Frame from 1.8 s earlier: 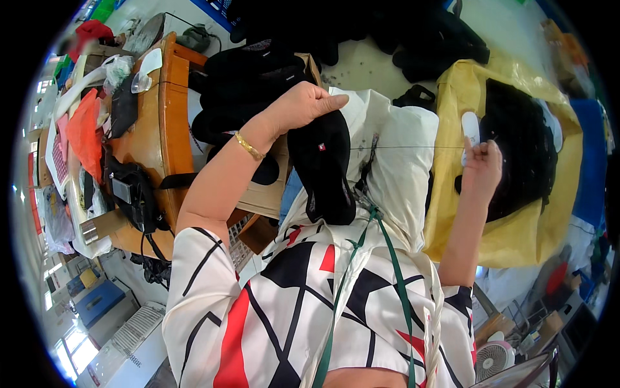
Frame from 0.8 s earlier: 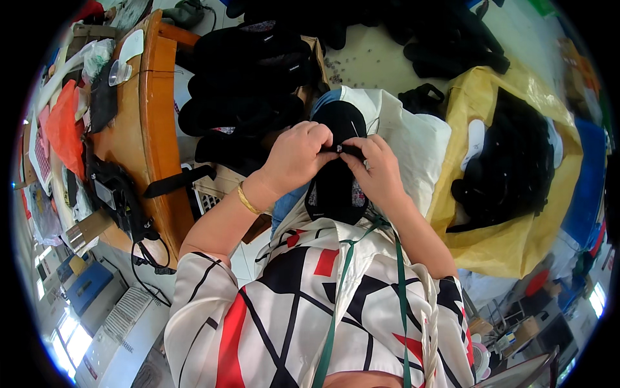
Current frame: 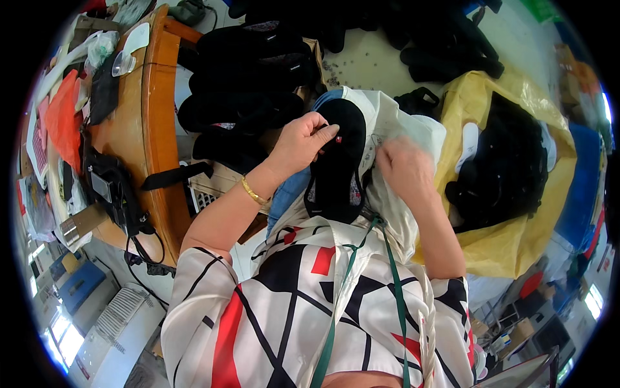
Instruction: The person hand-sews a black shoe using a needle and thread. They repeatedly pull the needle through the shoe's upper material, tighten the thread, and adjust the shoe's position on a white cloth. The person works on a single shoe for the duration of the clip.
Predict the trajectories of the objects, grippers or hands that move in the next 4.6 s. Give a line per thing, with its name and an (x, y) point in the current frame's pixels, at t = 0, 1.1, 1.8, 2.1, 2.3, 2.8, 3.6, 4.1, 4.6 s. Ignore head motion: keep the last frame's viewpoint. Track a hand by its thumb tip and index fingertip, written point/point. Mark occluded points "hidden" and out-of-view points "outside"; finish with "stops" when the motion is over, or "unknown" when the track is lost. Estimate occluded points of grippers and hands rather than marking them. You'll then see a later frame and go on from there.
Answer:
needle with black thread: (319, 128) hidden (338, 147) stops
left hand: (337, 128)/(328, 138) (351, 156)/(334, 141) (332, 137)/(324, 141) stops
right hand: (376, 150)/(388, 152) (407, 211)/(404, 209) (346, 161)/(346, 159) (346, 162)/(345, 159) (342, 160)/(344, 155) (342, 157)/(347, 152) (348, 156)/(346, 152) stops

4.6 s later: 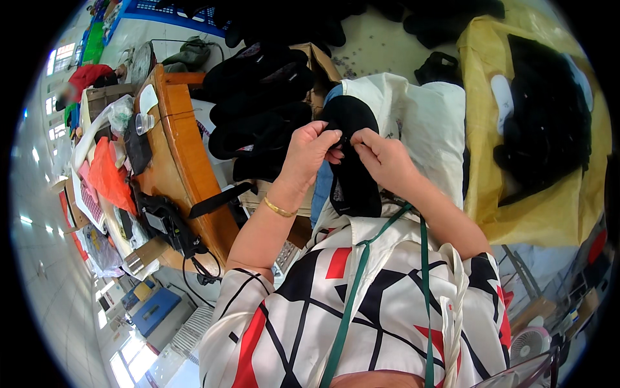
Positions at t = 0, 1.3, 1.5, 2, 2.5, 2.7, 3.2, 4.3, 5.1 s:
black cloth shoe: (352, 159) (354, 175) (355, 158) (358, 160) (352, 159) (349, 166) (361, 198) (383, 200) (385, 193)
needle with black thread: (349, 142) hidden hidden (407, 117) (371, 89) (347, 113) (391, 157) (404, 169) (481, 160)
left hand: (338, 131)/(338, 135) (343, 132)/(340, 137) (346, 133)/(335, 141) (345, 131)/(337, 126) (343, 148)/(338, 126) (339, 142)/(333, 120) (377, 161)/(386, 155) (394, 178)/(390, 181) (381, 164)/(381, 169)
right hand: (359, 147)/(358, 143) (346, 104)/(346, 114) (429, 97)/(422, 112) (421, 121)/(420, 108) (367, 90)/(370, 96) (356, 99)/(351, 110) (406, 163)/(404, 180) (416, 173)/(416, 170) (492, 153)/(490, 156)

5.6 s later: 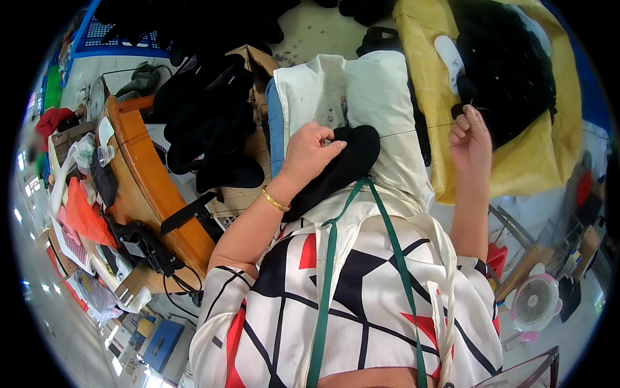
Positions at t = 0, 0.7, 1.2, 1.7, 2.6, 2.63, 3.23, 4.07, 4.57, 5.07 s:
black cloth shoe: (339, 168) (340, 173) (338, 170) (329, 180) (342, 165) (342, 165) (337, 167) (336, 169) (335, 172) hidden
needle with black thread: (473, 108) (428, 129) (394, 145) (339, 145) (470, 98) (472, 97) (388, 115) (370, 147) hidden hidden
small dark thread snips: hidden hidden hidden hidden hidden hidden hidden (390, 180) (356, 142) (354, 141)
left hand: (343, 145)/(333, 145) (361, 152)/(348, 160) (337, 152)/(333, 157) (337, 147)/(338, 150) (342, 146)/(340, 144) (342, 146)/(339, 145) (341, 139)/(335, 137) (343, 132)/(343, 135) (345, 132)/(344, 135) unknown
right hand: (471, 110)/(467, 107) (515, 256)/(513, 251) (397, 147)/(398, 146) (346, 145)/(347, 142) (475, 102)/(470, 101) (476, 101)/(470, 100) (399, 132)/(398, 129) (386, 182)/(388, 170) (363, 147)/(372, 142) (357, 145)/(370, 144)

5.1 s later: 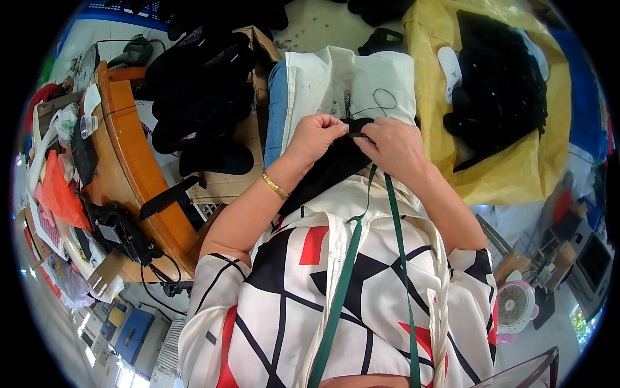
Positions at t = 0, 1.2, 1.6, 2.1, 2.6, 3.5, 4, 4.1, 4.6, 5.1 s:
black cloth shoe: hidden (338, 133) (337, 118) hidden hidden hidden hidden hidden hidden hidden
needle with black thread: hidden hidden (402, 123) hidden hidden hidden hidden hidden (385, 104) (374, 122)
small dark thread snips: (360, 135) (363, 161) stops
small black fabric strap: hidden hidden hidden (462, 122) (346, 118) (389, 95) (386, 101) (388, 101) (361, 113) (353, 139)
right hand: (361, 140)/(373, 140) (416, 128)/(409, 126) (401, 128)/(400, 134) (473, 120)/(465, 115) (366, 115)/(358, 118) (412, 93)/(401, 94) (408, 100)/(397, 103) (409, 100)/(398, 102) (380, 113)/(380, 107) (367, 127)/(372, 140)

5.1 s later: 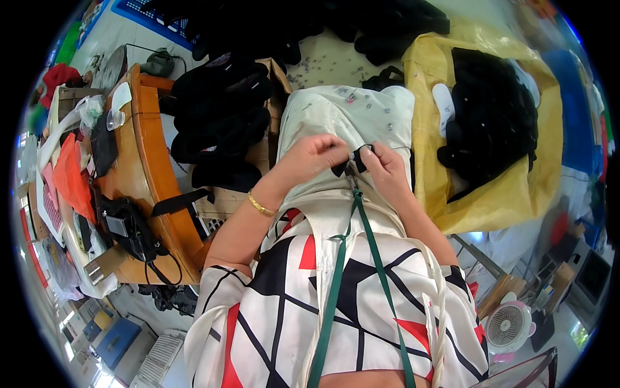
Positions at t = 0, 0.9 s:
needle with black thread: (370, 147) (353, 174)
small black fabric strap: (352, 161) (352, 178)
left hand: (341, 149)/(347, 151) (338, 178)/(343, 167)
right hand: (364, 151)/(368, 163) (367, 176)/(361, 172)

